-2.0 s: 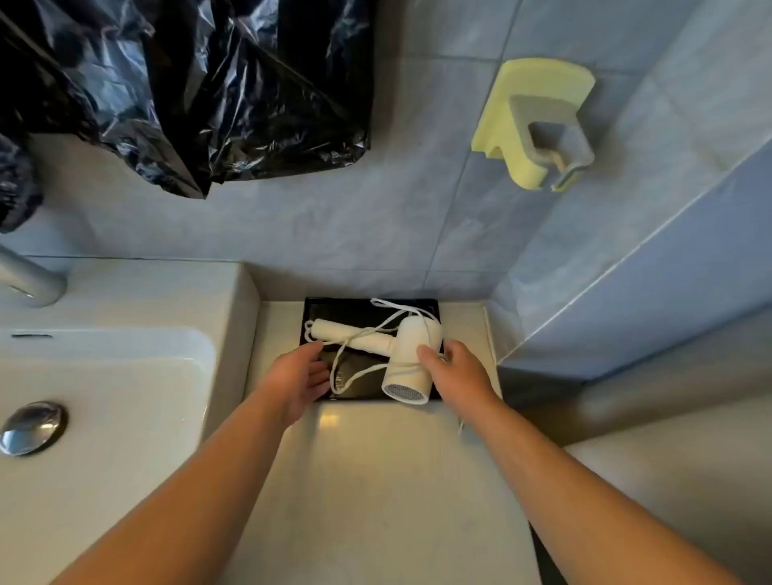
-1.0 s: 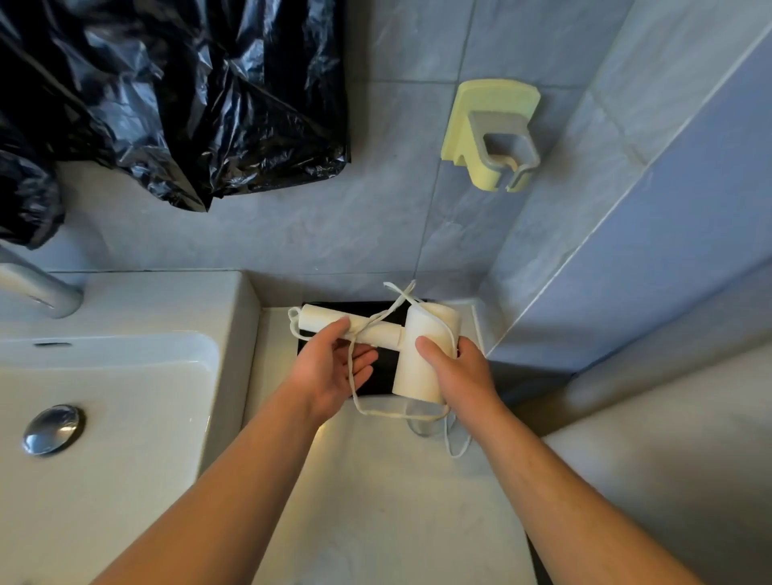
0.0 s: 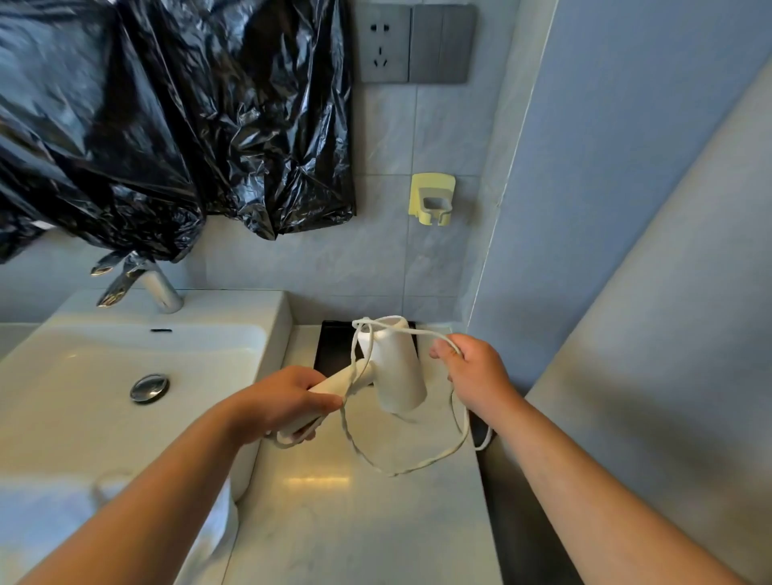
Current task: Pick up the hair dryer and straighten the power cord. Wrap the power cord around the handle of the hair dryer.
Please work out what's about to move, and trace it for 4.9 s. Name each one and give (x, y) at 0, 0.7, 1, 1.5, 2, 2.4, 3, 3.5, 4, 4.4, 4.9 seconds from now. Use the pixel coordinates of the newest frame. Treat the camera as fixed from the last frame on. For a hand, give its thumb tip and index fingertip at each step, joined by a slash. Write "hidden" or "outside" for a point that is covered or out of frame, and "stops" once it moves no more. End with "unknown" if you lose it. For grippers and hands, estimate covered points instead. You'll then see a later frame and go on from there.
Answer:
white hair dryer with power cord: (376, 369) (342, 332) (349, 324) (370, 329) (284, 270) (243, 223) (296, 253) (318, 266) (261, 290) (242, 311) (179, 257)
left hand: (339, 401)/(329, 411) (327, 384)/(319, 390) (338, 383)/(332, 387) (357, 394)/(347, 378) (288, 332)/(299, 341) (267, 294)/(262, 293) (311, 327)/(340, 332) (317, 349)/(331, 356) (204, 266)/(211, 197) (237, 301)/(253, 279) (176, 244)/(158, 226)
right hand: (438, 338)/(431, 356) (432, 416)/(433, 416) (420, 411)/(431, 393) (360, 350)/(371, 361) (380, 400)/(372, 385) (396, 378)/(399, 413) (339, 356)/(340, 350) (316, 270)/(311, 293) (247, 317)/(284, 320) (241, 336)/(263, 324) (306, 240)/(304, 217)

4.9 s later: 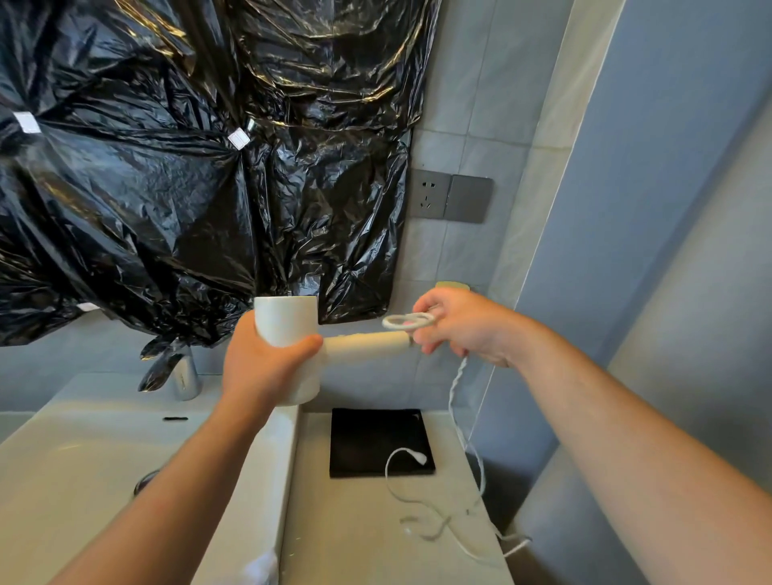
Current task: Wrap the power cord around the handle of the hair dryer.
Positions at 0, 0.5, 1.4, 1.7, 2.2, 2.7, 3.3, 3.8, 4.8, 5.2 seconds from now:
white hair dryer with power cord: (312, 349) (327, 338) (346, 367) (351, 342) (365, 343) (389, 343) (377, 371) (385, 387) (389, 296) (369, 344)
left hand: (319, 339)/(293, 322) (333, 336)/(291, 306) (307, 236)/(317, 240) (271, 228)/(282, 237) (268, 246)/(280, 246) (368, 326)/(334, 317) (355, 357)/(327, 346) (351, 366)/(333, 349) (365, 312)/(346, 296) (348, 341)/(342, 318)
right hand: (416, 338)/(413, 320) (392, 315)/(384, 317) (371, 323)/(369, 342) (375, 338)/(377, 343) (379, 341)/(397, 320) (399, 340)/(410, 311) (420, 351)/(411, 321) (403, 318)/(409, 310) (403, 358)/(394, 363) (398, 335)/(410, 353)

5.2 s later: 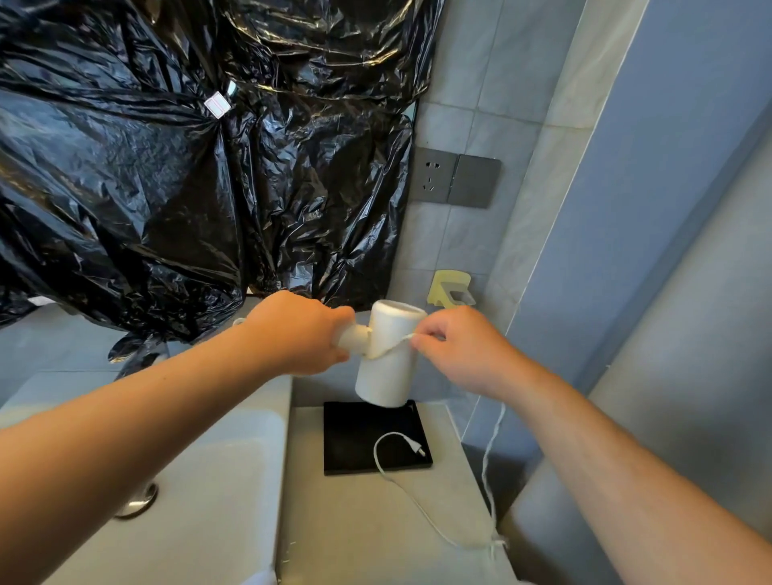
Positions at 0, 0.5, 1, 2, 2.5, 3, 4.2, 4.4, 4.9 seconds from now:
white hair dryer with power cord: (378, 346) (400, 409) (432, 310) (400, 400) (416, 414) (437, 362) (403, 386) (406, 394) (435, 409)
left hand: (352, 342)/(344, 316) (362, 401)/(366, 365) (394, 333)/(378, 292) (372, 384)/(369, 351) (391, 419)/(356, 361) (406, 365)/(370, 336) (389, 391)/(348, 349) (389, 397)/(352, 354) (400, 407)/(358, 363)
right hand: (412, 337)/(426, 358) (403, 346)/(405, 346) (405, 346)/(403, 353) (386, 366)/(401, 366) (401, 365)/(409, 352) (418, 387)/(418, 385) (400, 345)/(398, 353) (395, 354)/(403, 350) (421, 350)/(435, 356)

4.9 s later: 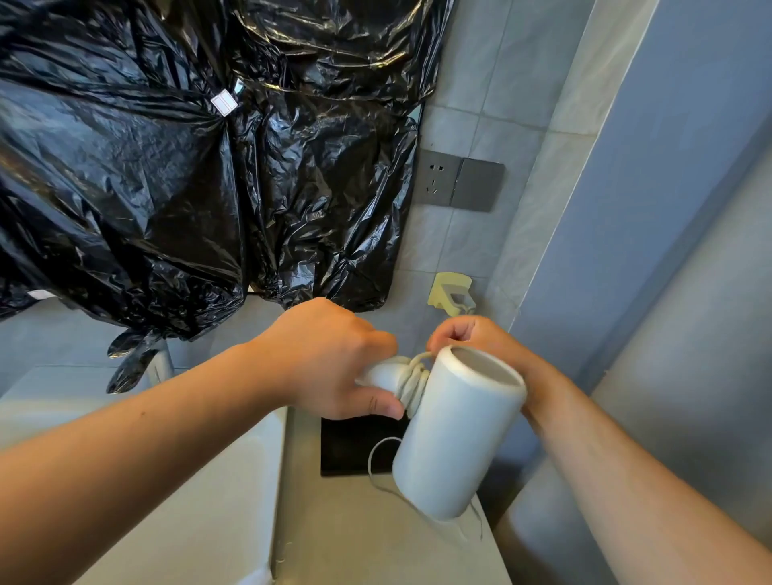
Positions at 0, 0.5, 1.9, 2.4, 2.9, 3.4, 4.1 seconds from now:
white hair dryer with power cord: (437, 410) (438, 346) (403, 357) (395, 357) (400, 395) (382, 463) (360, 536)
left hand: (402, 408)/(360, 363) (408, 357)/(368, 368) (402, 379)/(406, 303) (399, 397)/(382, 287) (404, 422)/(392, 350) (386, 479)/(374, 424) (372, 554)/(342, 504)
right hand: (423, 352)/(438, 357) (522, 326)/(432, 330) (392, 322)/(398, 315) (384, 317)/(394, 327) (392, 372)/(395, 369) (372, 448)/(376, 435) (415, 514)/(410, 525)

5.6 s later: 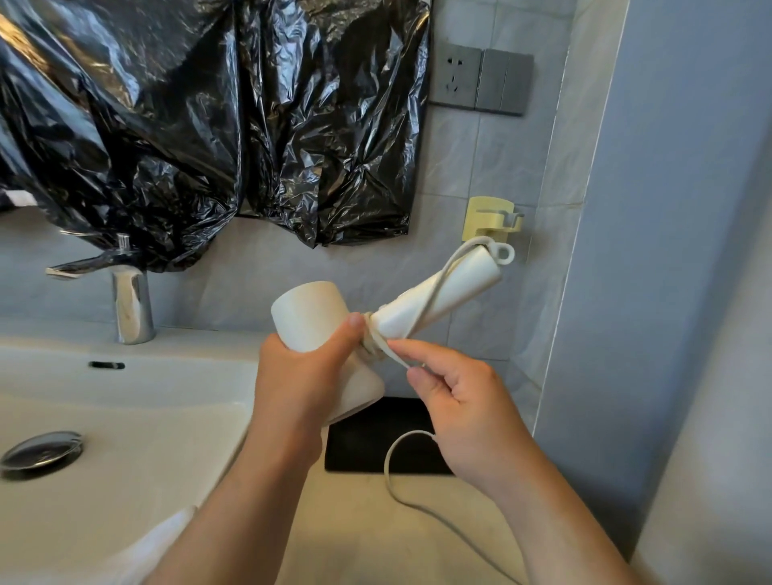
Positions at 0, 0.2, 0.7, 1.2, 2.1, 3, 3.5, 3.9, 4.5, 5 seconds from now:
white hair dryer with power cord: (356, 338) (359, 339) (322, 317) (306, 315) (321, 311) (392, 397) (368, 331) (371, 327) (351, 323) (365, 334)
left hand: (365, 317)/(342, 328) (382, 329)/(354, 330) (346, 302)/(297, 299) (335, 304)/(255, 295) (341, 297)/(293, 294) (406, 434)/(382, 304) (409, 361)/(331, 259) (415, 355)/(318, 243) (371, 320)/(316, 295) (374, 324)/(346, 320)
right hand: (408, 367)/(378, 340) (398, 372)/(370, 346) (415, 382)/(425, 342) (460, 383)/(452, 374) (388, 382)/(394, 409) (434, 410)/(427, 403) (435, 347)/(415, 336) (428, 348)/(410, 333) (413, 344)/(402, 331) (405, 369)/(398, 369)

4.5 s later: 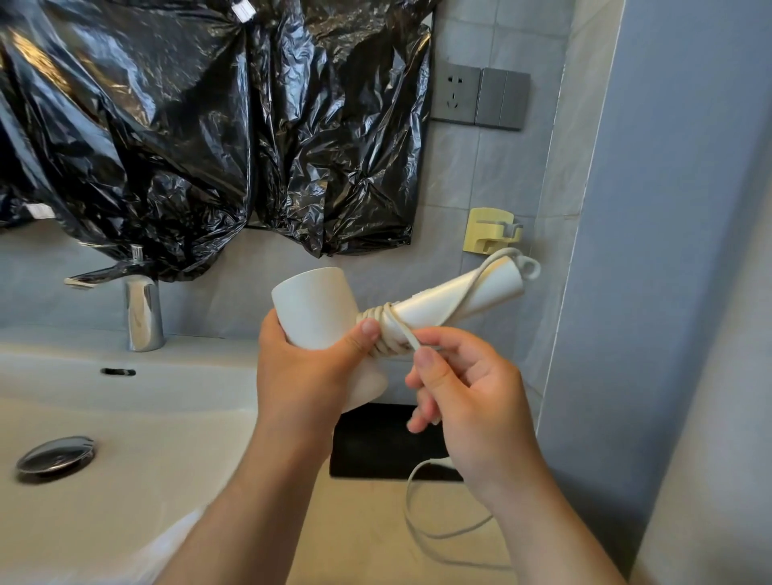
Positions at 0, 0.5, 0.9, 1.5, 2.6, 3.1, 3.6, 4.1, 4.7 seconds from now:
white hair dryer with power cord: (357, 330) (370, 341) (383, 407) (391, 379) (351, 320) (382, 390) (403, 379) (404, 358) (356, 318)
left hand: (376, 328)/(323, 304) (380, 331)/(351, 328) (396, 413)/(391, 344) (408, 411)/(386, 278) (371, 315)/(316, 269) (394, 416)/(385, 297) (423, 411)/(396, 274) (415, 393)/(379, 257) (385, 344)/(291, 235)
right hand: (417, 350)/(406, 337) (409, 374)/(402, 374) (418, 468)/(435, 461) (429, 405)/(417, 391) (398, 365)/(397, 390) (428, 423)/(432, 416) (451, 389)/(432, 391) (447, 392)/(423, 394) (423, 385)/(399, 347)

